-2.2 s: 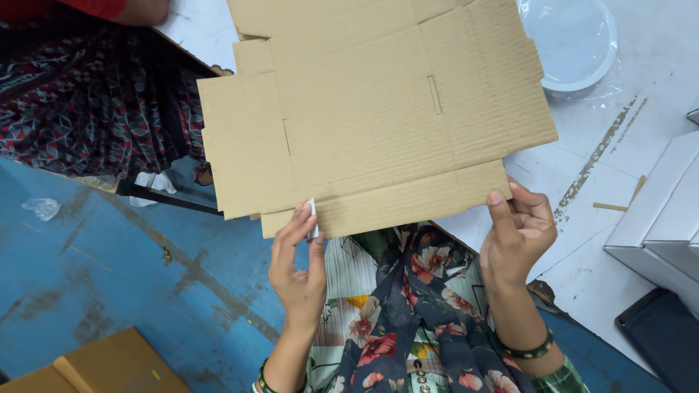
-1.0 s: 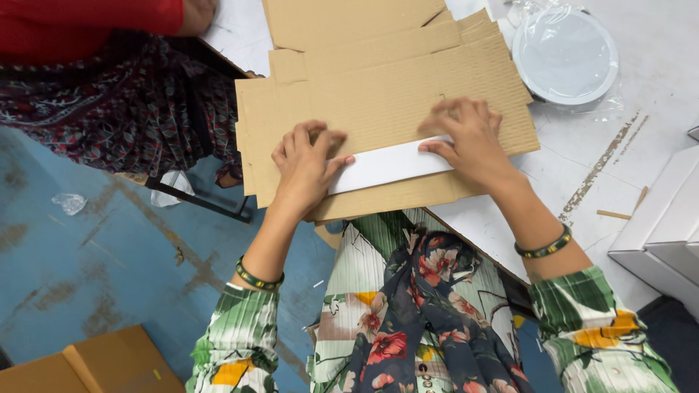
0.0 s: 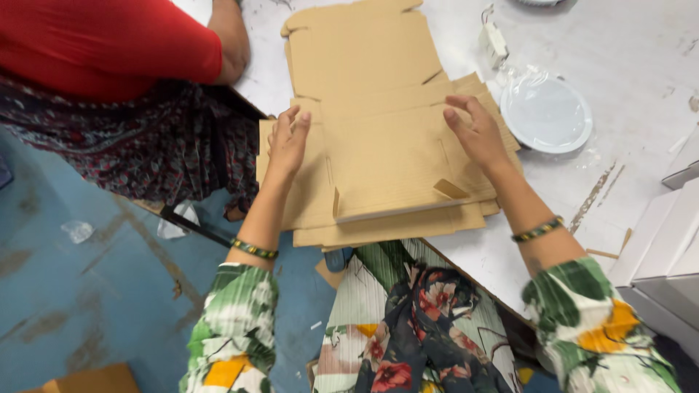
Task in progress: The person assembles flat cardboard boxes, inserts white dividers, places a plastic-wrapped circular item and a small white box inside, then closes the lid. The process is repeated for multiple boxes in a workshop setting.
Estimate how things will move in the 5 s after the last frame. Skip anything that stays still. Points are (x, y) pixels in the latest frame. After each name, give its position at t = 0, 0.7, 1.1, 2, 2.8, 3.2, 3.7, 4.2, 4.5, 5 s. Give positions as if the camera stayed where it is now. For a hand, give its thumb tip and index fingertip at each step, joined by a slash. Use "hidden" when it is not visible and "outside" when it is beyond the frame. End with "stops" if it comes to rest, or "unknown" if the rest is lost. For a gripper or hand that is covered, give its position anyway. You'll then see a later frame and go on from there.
cardboard mailer box, white outside and brown inside: (380, 136) (386, 135) (381, 138) (392, 126) (395, 149) (393, 152) (389, 150) (385, 147) (382, 146) (379, 147)
left hand: (309, 111)/(297, 103) (319, 87)/(322, 82) (358, 123)/(346, 104) (313, 87)/(330, 89) (333, 107)/(333, 97) (322, 108)/(323, 117) (317, 109)/(324, 106) (318, 108)/(326, 100) (319, 108)/(323, 99) (324, 110)/(329, 106)
right hand: (442, 111)/(446, 96) (428, 78)/(438, 61) (386, 123)/(398, 93) (460, 68)/(438, 78) (494, 276)/(504, 199) (471, 221)/(535, 171) (470, 223)/(527, 162) (460, 219)/(489, 155) (446, 227)/(470, 147) (433, 223)/(441, 196)

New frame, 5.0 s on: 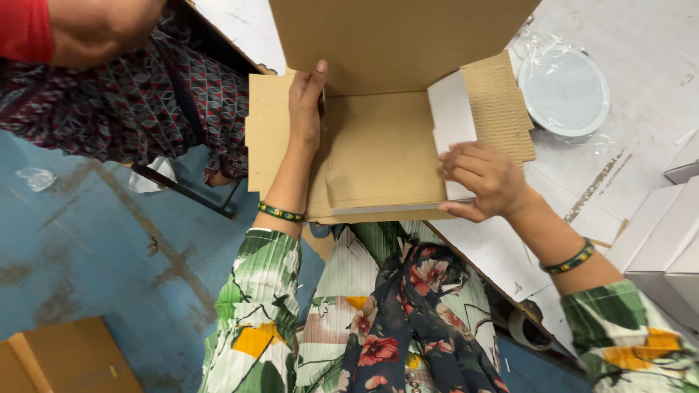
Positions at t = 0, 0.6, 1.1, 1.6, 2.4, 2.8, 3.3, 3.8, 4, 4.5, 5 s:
cardboard mailer box, white outside and brown inside: (382, 115) (386, 115) (384, 113) (381, 113) (416, 94) (433, 83) (444, 87) (440, 86) (439, 89) (437, 82) (435, 88)
left hand: (322, 65)/(327, 61) (327, 66)/(330, 49) (318, 67)/(318, 48) (314, 66)/(307, 43) (283, 82)/(256, 63) (315, 73)/(303, 48) (386, 70)/(389, 37) (395, 76)/(360, 58) (376, 88)/(361, 61) (370, 73)/(363, 50) (355, 95)/(355, 67)
right hand: (436, 204)/(447, 175) (443, 133)/(479, 85) (457, 135)/(469, 96) (454, 141)/(465, 109) (491, 123)/(480, 103) (500, 119)/(493, 97) (480, 127)/(484, 98) stops

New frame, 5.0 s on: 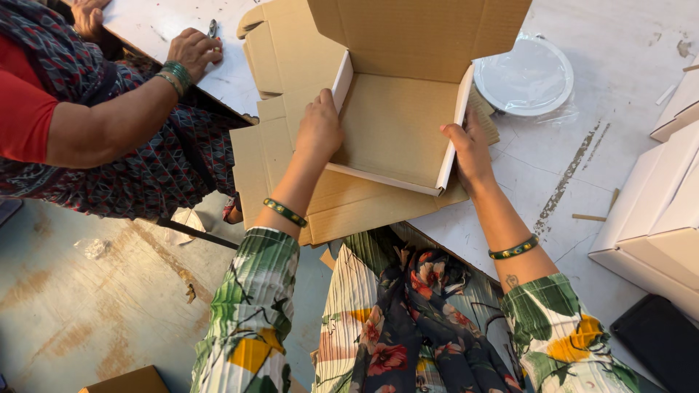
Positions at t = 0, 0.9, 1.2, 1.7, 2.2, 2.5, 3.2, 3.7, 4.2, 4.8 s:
cardboard mailer box, white outside and brown inside: (402, 100) (386, 133) (390, 124) (394, 122) (382, 92) (385, 88) (383, 93) (380, 87) (377, 84) (386, 101)
plastic-wrapped round LED light with wired driver: (524, 75) (524, 74) (526, 60) outside (373, 156) (379, 161) stops
left hand: (334, 121)/(328, 97) (329, 129)/(325, 103) (332, 126)/(326, 100) (330, 113)/(326, 94) (317, 104)/(322, 99) (329, 106)/(327, 106) (329, 111)/(329, 103) (265, 36)/(234, 9) (301, 51)/(303, 47) (277, 97)/(316, 90)
right hand: (447, 129)/(449, 102) (558, 78)/(554, 95) (542, 59)/(542, 56) (614, 54)/(673, 3) (423, 195)/(403, 159) (422, 119)/(419, 110) (448, 144)/(448, 134) (442, 142)/(444, 142) (479, 4)/outside (514, 64)/(467, 47)

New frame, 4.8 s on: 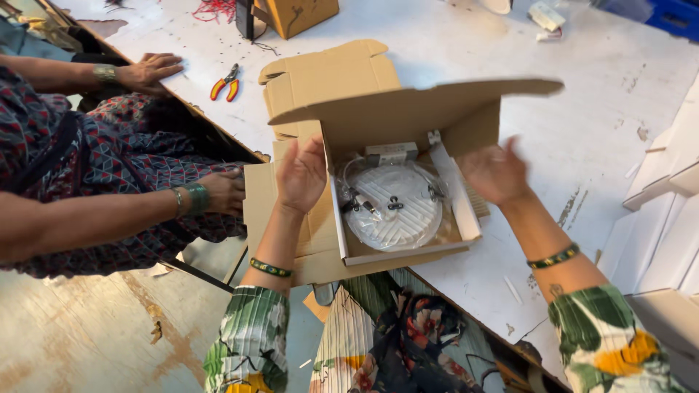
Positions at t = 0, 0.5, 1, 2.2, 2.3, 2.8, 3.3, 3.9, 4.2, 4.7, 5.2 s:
cardboard mailer box, white outside and brown inside: (393, 153) (403, 193) (404, 224) (402, 223) (402, 223) (405, 222) (412, 214) (415, 212) (416, 211) (409, 218) (405, 218)
left hand: (293, 140)/(329, 138) (327, 163)/(344, 143) (360, 226)/(354, 182) (348, 292)/(329, 268) (344, 297)/(324, 270) (343, 293)/(325, 272) (343, 277)/(338, 272) (348, 280)/(340, 263) (347, 283)/(334, 263) (346, 285)/(336, 267) (343, 288)/(331, 271)
right hand: (506, 134)/(465, 115) (488, 140)/(462, 159) (475, 224)/(454, 199) (479, 284)/(486, 257) (485, 283)/(492, 257) (481, 287)/(480, 262) (490, 272)/(485, 283) (492, 279)/(496, 271) (492, 279)/(500, 269) (486, 285)/(488, 268) (479, 287)/(483, 271)

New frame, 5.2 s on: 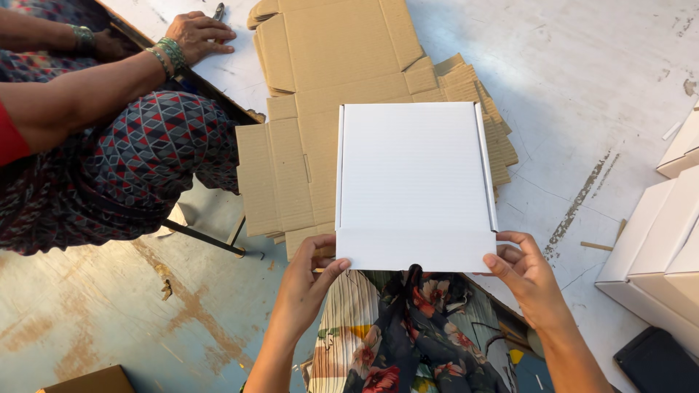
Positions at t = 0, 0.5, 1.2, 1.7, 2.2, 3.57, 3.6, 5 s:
cardboard mailer box, white outside and brown inside: (414, 183) (412, 181) (411, 184) (434, 173) (442, 96) (432, 101) (435, 101) (418, 138)
left hand: (348, 258)/(335, 240) (351, 262)/(323, 219) (352, 277)/(354, 214) (341, 245)/(342, 188) (347, 95)/(341, 41) (404, 114)/(408, 41) (406, 113)/(411, 39) (382, 187)/(384, 98)
right hand: (490, 256)/(494, 238) (482, 257)/(502, 212) (477, 271)/(480, 208) (591, 219)/(525, 157) (578, 54)/(543, 77) (464, 111)/(444, 39) (462, 112)/(442, 39) (403, 167)/(403, 100)

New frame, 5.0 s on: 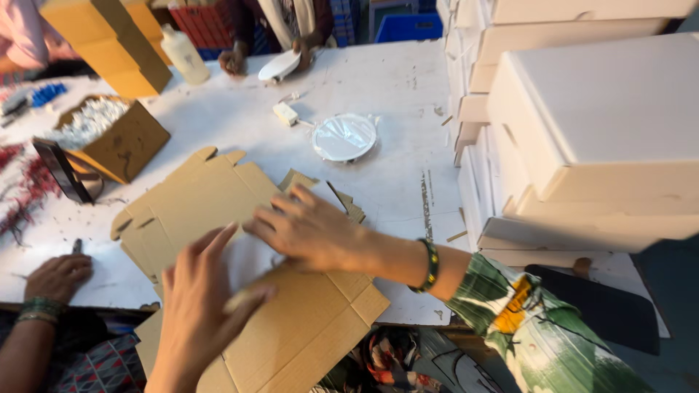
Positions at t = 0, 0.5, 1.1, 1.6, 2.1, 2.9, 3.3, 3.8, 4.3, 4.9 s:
flat brown cardboard box blank: (257, 295) (257, 295) (257, 295) (258, 262) (272, 240) (263, 234) (268, 254) (269, 258) (282, 259) (282, 253)
left hand: (269, 294)/(224, 233) (287, 347)/(275, 307) (243, 390)/(230, 369) outside (287, 363)/(261, 370) (316, 339)/(304, 322) (305, 335)/(302, 328) (299, 342)/(270, 313) (198, 262)/(184, 269) (227, 250)/(221, 247)

